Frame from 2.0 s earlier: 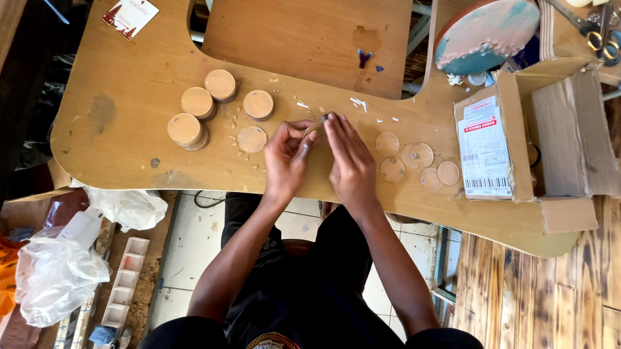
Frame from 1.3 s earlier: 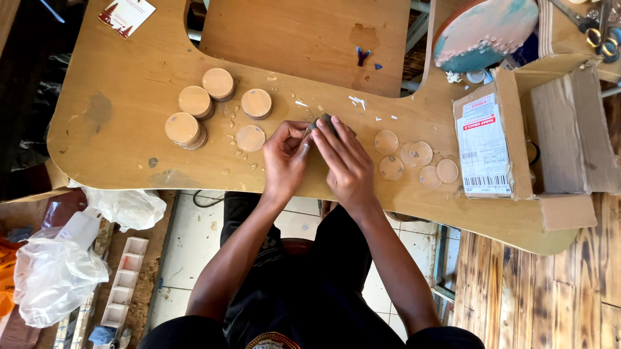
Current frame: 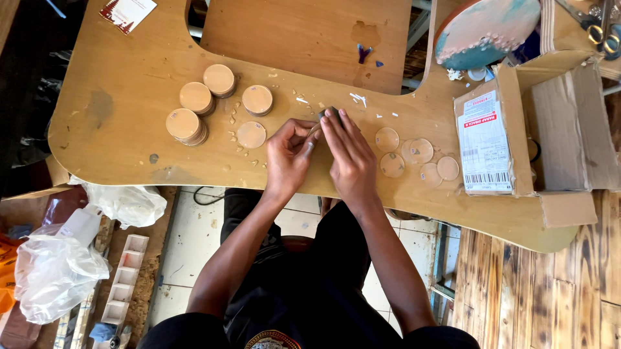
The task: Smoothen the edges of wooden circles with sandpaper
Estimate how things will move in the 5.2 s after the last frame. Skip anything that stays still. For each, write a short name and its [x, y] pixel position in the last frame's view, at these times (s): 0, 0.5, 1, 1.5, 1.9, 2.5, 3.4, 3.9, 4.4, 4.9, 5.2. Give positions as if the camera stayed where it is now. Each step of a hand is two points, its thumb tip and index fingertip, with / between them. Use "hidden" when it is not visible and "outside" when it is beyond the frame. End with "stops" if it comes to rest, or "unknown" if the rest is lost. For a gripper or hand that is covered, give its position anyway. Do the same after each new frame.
right hand: [332, 138]/[319, 120] [332, 141]/[316, 123] [343, 132]/[332, 111] [333, 138]/[317, 121] [333, 140]/[318, 123] [337, 134]/[327, 115] [330, 142]/[316, 125] [330, 137]/[316, 117] [337, 135]/[326, 114] [338, 134]/[327, 115] [332, 144]/[314, 127]

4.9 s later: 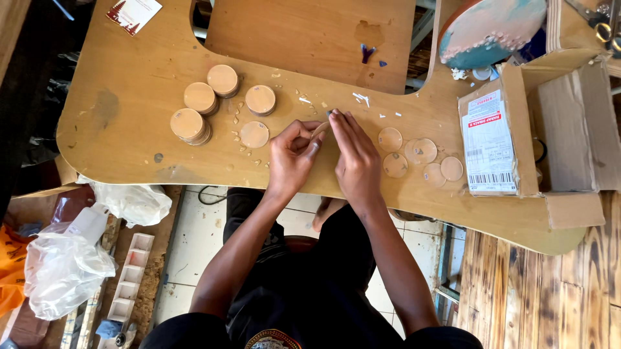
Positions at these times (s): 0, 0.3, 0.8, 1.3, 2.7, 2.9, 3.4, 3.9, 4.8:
left hand: [322, 135]/[316, 143] [323, 140]/[314, 150] [323, 132]/[316, 145] [323, 131]/[312, 144] [324, 134]/[316, 134] [324, 132]/[316, 132] [323, 130]/[314, 134] [313, 128]/[303, 130] [312, 129]/[307, 125]
right hand: [340, 134]/[329, 115] [333, 144]/[316, 127] [340, 139]/[325, 119] [343, 137]/[330, 116] [336, 138]/[323, 119] [331, 139]/[319, 121] [336, 135]/[324, 115] [343, 136]/[332, 115] [337, 138]/[326, 119]

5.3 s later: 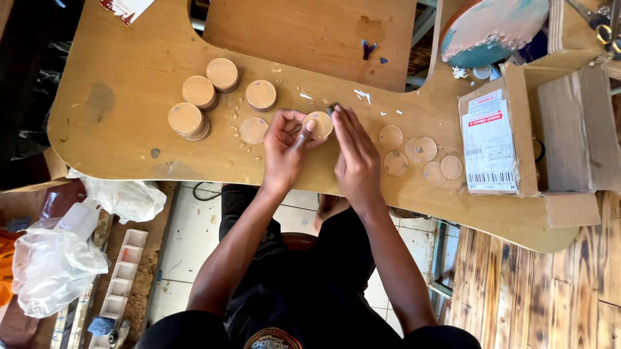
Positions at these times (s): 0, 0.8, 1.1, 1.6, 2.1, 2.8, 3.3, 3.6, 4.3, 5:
left hand: [309, 124]/[305, 120] [306, 120]/[306, 108] [309, 121]/[312, 109] [316, 126]/[309, 121] [322, 130]/[306, 131] [316, 127]/[301, 130] [314, 126]/[302, 127] [318, 127]/[302, 130] [320, 129]/[302, 130] [325, 130]/[315, 109]
right hand: [342, 132]/[332, 112] [344, 137]/[332, 119] [341, 139]/[329, 122] [345, 136]/[332, 119] [344, 137]/[331, 118] [344, 136]/[330, 114] [344, 134]/[332, 112] [343, 137]/[333, 115] [341, 137]/[333, 113] [353, 135]/[346, 112]

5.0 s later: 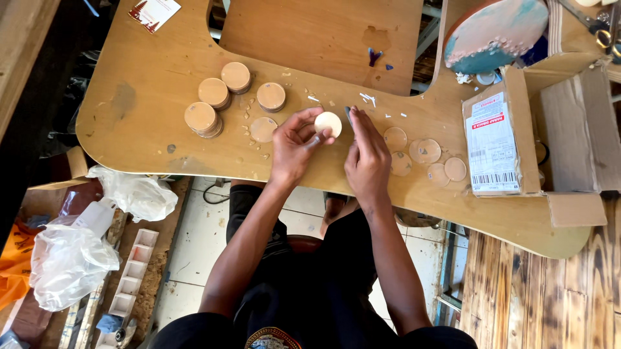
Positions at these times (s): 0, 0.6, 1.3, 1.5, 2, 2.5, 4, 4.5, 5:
small dark sandpaper piece: [348, 112] [350, 115] [349, 117] [349, 118] [347, 118] [335, 114] [328, 117] [351, 114] [350, 115]
wooden circle: [328, 125] [262, 121] [264, 129] [264, 130] [265, 132] hidden [264, 131] stops
wooden circle: [395, 139] [395, 139] [395, 139] [395, 139] [395, 139] [395, 139] [416, 132] [333, 118] [336, 136]
left hand: [331, 130]/[321, 109] [261, 118]/[257, 106] [262, 128]/[256, 117] [262, 128]/[256, 119] [263, 127]/[254, 122] [283, 130]/[286, 125] [408, 134]/[414, 125] [328, 119]/[323, 102] [337, 140]/[332, 121]
right hand: [358, 134]/[350, 110] [359, 135]/[351, 112] [360, 132]/[349, 108] [360, 132]/[349, 108] [357, 132]/[347, 108] [343, 142]/[328, 117] [336, 159]/[335, 140] [353, 144]/[338, 119] [361, 135]/[349, 107]

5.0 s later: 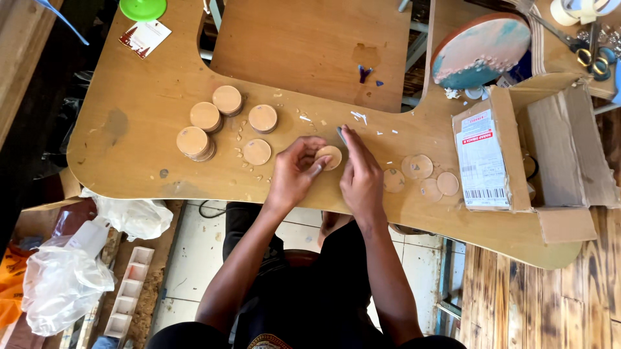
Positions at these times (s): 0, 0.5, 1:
left hand: [331, 159]/[325, 141] [331, 161]/[337, 153] [330, 159]/[325, 144]

